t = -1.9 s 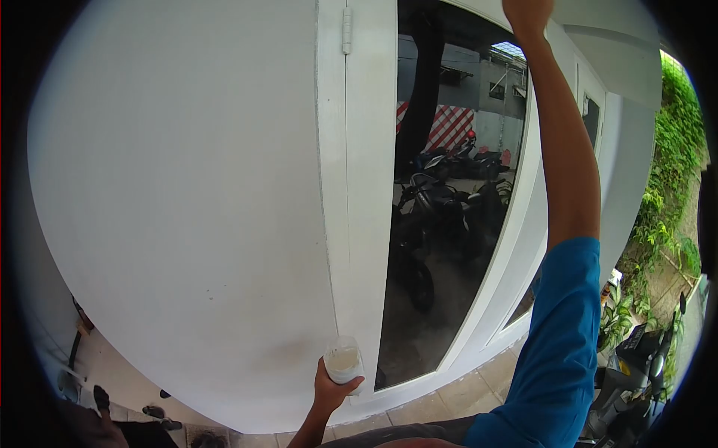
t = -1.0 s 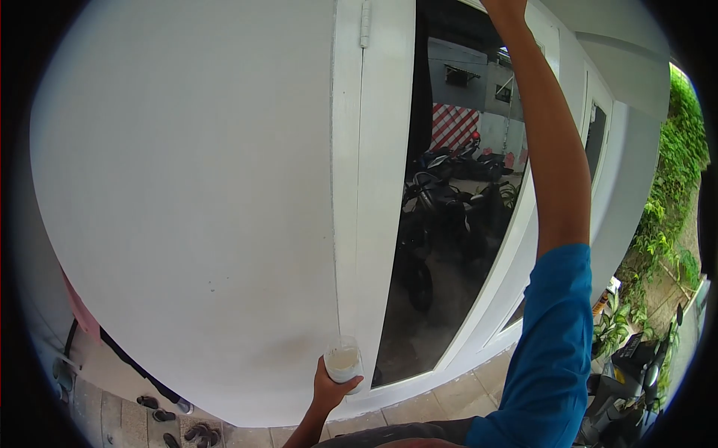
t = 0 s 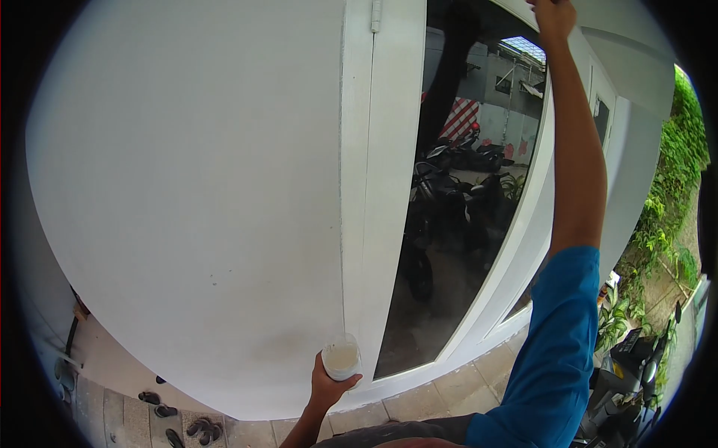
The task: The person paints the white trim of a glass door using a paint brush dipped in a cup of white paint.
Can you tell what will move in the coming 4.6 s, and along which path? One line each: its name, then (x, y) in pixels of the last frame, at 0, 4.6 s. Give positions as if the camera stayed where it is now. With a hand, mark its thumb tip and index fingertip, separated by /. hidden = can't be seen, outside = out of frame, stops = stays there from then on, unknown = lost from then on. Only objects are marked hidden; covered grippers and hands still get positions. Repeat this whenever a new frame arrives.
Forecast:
right hand: outside outside/(549, 3)

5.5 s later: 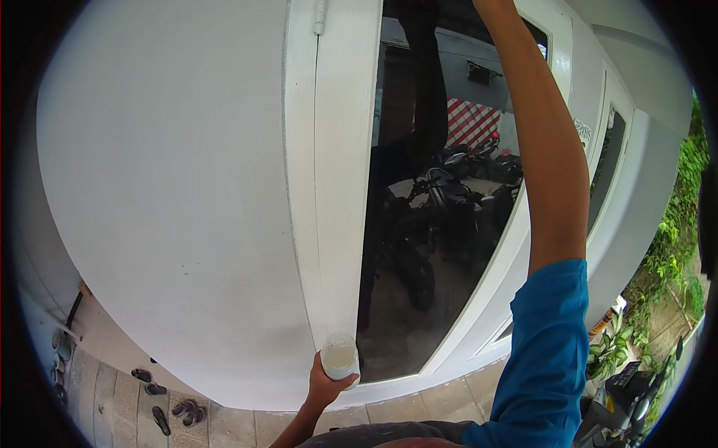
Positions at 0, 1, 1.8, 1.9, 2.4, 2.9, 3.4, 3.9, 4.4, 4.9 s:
plastic cup of white paint: (339, 357) (343, 359) (344, 358) (343, 359) (331, 359) (308, 370) (278, 377) (276, 375) (266, 372) (260, 372)
paint brush with purple-tipped wooden handle: hidden hidden hidden hidden (461, 125) (295, 351) (271, 371) (260, 358) (257, 370) (251, 373)
left hand: (357, 377)/(333, 351) (361, 378)/(336, 351) (362, 378)/(337, 352) (362, 378)/(336, 352) (348, 382)/(320, 346) (322, 391)/(293, 349) (300, 394)/(268, 352) (291, 395)/(258, 353) (287, 393)/(257, 354) (282, 391)/(252, 354)
right hand: outside outside outside outside (508, 110)/(502, 99) (301, 354)/(298, 344) (274, 377)/(274, 370) (259, 364)/(261, 355) (259, 379)/(258, 369) (256, 380)/(250, 372)

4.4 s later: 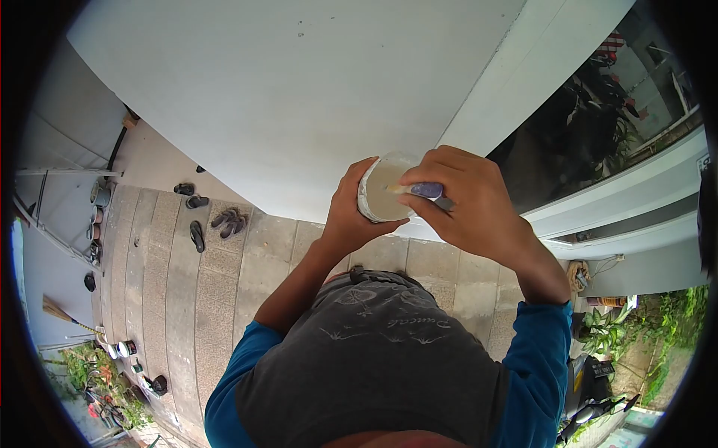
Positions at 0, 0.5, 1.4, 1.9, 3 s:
plastic cup of white paint: (386, 188) (376, 187) (369, 188) (415, 194) (460, 200)
paint brush with purple-tipped wooden handle: (408, 189) (393, 192) (391, 192) (458, 202) (527, 168)
left hand: (405, 222)/(381, 161) (398, 219)/(373, 161) (395, 215)/(370, 162) (439, 221)/(415, 168) (477, 225)/(442, 179)
right hand: (407, 203)/(411, 187) (398, 204)/(393, 190) (388, 197)/(383, 189) (454, 208)/(450, 199) (543, 152)/(544, 152)

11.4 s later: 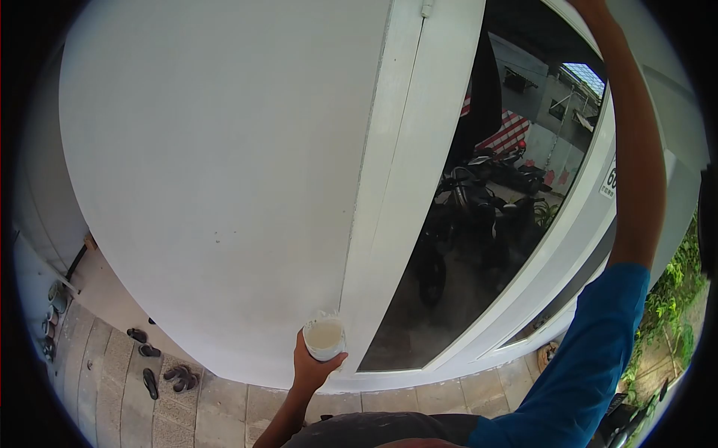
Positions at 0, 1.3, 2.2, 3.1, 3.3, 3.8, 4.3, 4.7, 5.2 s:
plastic cup of white paint: (324, 337) (327, 339) (328, 344) (295, 342) (287, 342) (283, 359) (265, 352) (257, 359) (254, 357)
paint brush with purple-tipped wooden handle: hidden hidden hidden (414, 180) (392, 233) (281, 346) (252, 335) (248, 352) (251, 356)
left hand: (345, 356)/(315, 327) (348, 358)/(319, 328) (349, 364)/(320, 334) (315, 365)/(287, 333) (307, 365)/(279, 331) (299, 380)/(278, 340) (280, 373)/(251, 329) (277, 376)/(238, 328) (276, 375)/(239, 328)
right hand: outside outside outside (427, 186)/(429, 177) (395, 247)/(397, 235) (281, 348)/(285, 340) (249, 340)/(253, 333) (247, 360)/(247, 349) (253, 363)/(251, 354)

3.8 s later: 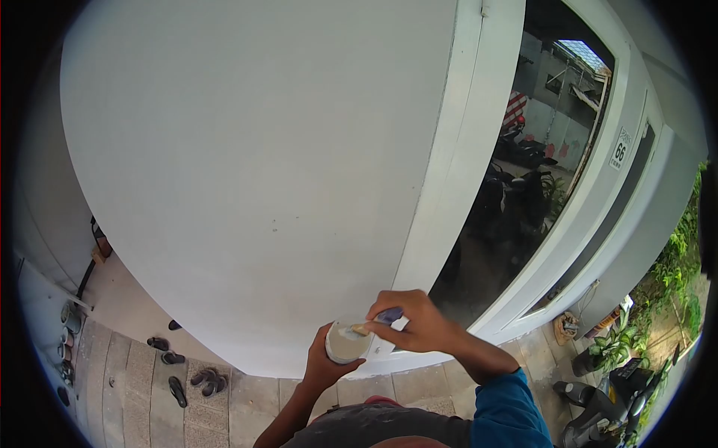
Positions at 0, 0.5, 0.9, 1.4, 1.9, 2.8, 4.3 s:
plastic cup of white paint: (347, 343) (326, 339) (321, 347) (318, 345) (319, 348) (323, 345) (393, 323)
paint brush with purple-tipped wooden handle: (368, 325) (332, 320) (325, 339) (322, 343) (324, 347) (337, 342) (427, 302)
left hand: (365, 361)/(339, 324) (344, 358)/(309, 317) (342, 361)/(300, 318) (341, 360)/(300, 318) (340, 363)/(301, 322) (346, 363)/(302, 326) (411, 339)/(368, 306)
right hand: (368, 327)/(371, 318) (330, 326)/(333, 317) (325, 348)/(323, 336) (325, 350)/(322, 342) (328, 356)/(323, 346) (332, 346)/(335, 335) (432, 293)/(433, 292)

